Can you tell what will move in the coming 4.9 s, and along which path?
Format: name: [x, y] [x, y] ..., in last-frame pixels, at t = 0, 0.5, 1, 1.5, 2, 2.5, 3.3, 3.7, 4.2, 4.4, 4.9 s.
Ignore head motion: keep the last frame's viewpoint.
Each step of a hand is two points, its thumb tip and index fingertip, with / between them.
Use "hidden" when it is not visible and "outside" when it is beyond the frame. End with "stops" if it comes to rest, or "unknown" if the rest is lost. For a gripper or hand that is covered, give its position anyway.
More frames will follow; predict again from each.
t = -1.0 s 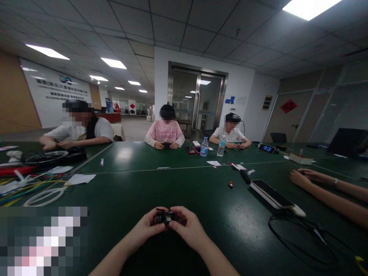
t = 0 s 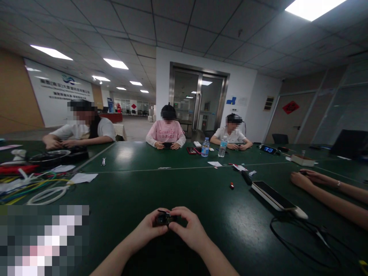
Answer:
tiny memory card: hidden hidden [177, 209] [192, 200] [189, 201] hidden hidden hidden hidden hidden hidden
right hand: [171, 226]/[169, 215] [170, 229]/[167, 220] [177, 213]/[176, 206] [194, 199]/[190, 197] [192, 200]/[189, 198] [171, 224]/[169, 215] [173, 224]/[171, 209] [169, 228]/[168, 212] [173, 219]/[168, 214] [173, 218]/[169, 215] [175, 214]/[172, 212]

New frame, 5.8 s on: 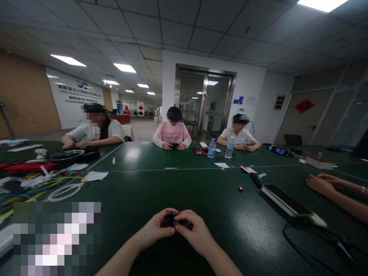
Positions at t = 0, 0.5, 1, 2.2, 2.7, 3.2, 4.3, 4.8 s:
tiny memory card: hidden hidden hidden hidden [183, 208] [203, 198] [198, 200] hidden
right hand: [177, 227]/[174, 220] [180, 214]/[177, 215] [178, 216]/[176, 217] [177, 228]/[173, 221] [185, 211]/[183, 205] [206, 198]/[203, 193] [200, 200]/[198, 197] [177, 222]/[174, 215]

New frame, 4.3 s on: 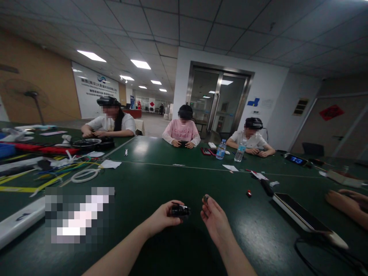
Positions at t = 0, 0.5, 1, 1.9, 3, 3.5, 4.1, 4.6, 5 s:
right hand: [208, 199]/[206, 197] [184, 217]/[180, 210] [183, 221]/[179, 213] [184, 221]/[181, 206] [186, 218]/[183, 206] [186, 218]/[183, 207] [185, 218]/[182, 207] stops

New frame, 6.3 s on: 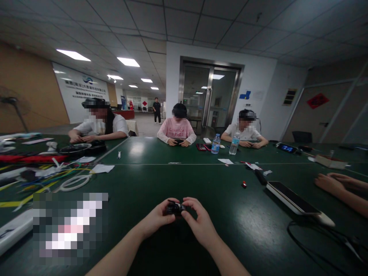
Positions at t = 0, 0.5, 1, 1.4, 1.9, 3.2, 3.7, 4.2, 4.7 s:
tiny memory card: hidden [193, 200] [201, 197] [200, 198] [193, 203] hidden hidden hidden hidden
right hand: [185, 212]/[182, 207] [193, 204]/[192, 199] [202, 199]/[200, 194] [202, 200]/[199, 196] [194, 205]/[192, 198] [181, 217]/[178, 212] [183, 220]/[180, 203] [184, 214]/[181, 205] [184, 215]/[180, 205]

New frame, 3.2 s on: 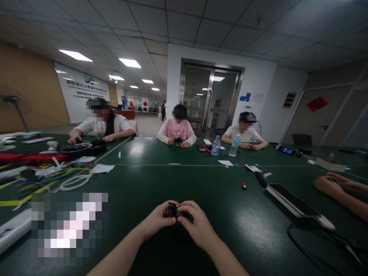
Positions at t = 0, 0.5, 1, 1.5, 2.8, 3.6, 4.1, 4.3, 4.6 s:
right hand: [180, 218]/[177, 213] [181, 221]/[179, 204] [183, 215]/[179, 206] stops

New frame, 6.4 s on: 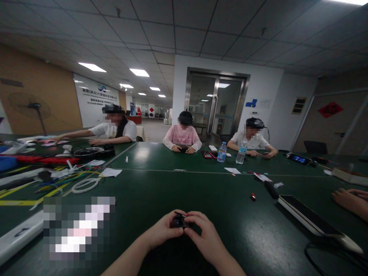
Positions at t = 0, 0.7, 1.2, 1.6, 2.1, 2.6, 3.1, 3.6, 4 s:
tiny memory card: hidden [193, 214] [204, 208] [212, 205] [211, 206] [196, 214] hidden hidden hidden
left hand: [183, 232]/[187, 216] [182, 226]/[184, 214] [181, 224]/[184, 212] [181, 224]/[184, 211] [182, 225]/[184, 212] [183, 228]/[185, 214] [184, 231]/[187, 216] [184, 227]/[186, 216] [186, 223]/[184, 218]
right hand: [187, 230]/[184, 222] [193, 217]/[191, 212] [206, 210]/[204, 204] [213, 206]/[211, 202] [212, 207]/[210, 203] [198, 216]/[196, 208] [185, 229]/[183, 221] [188, 228]/[183, 217] [185, 231]/[182, 214]

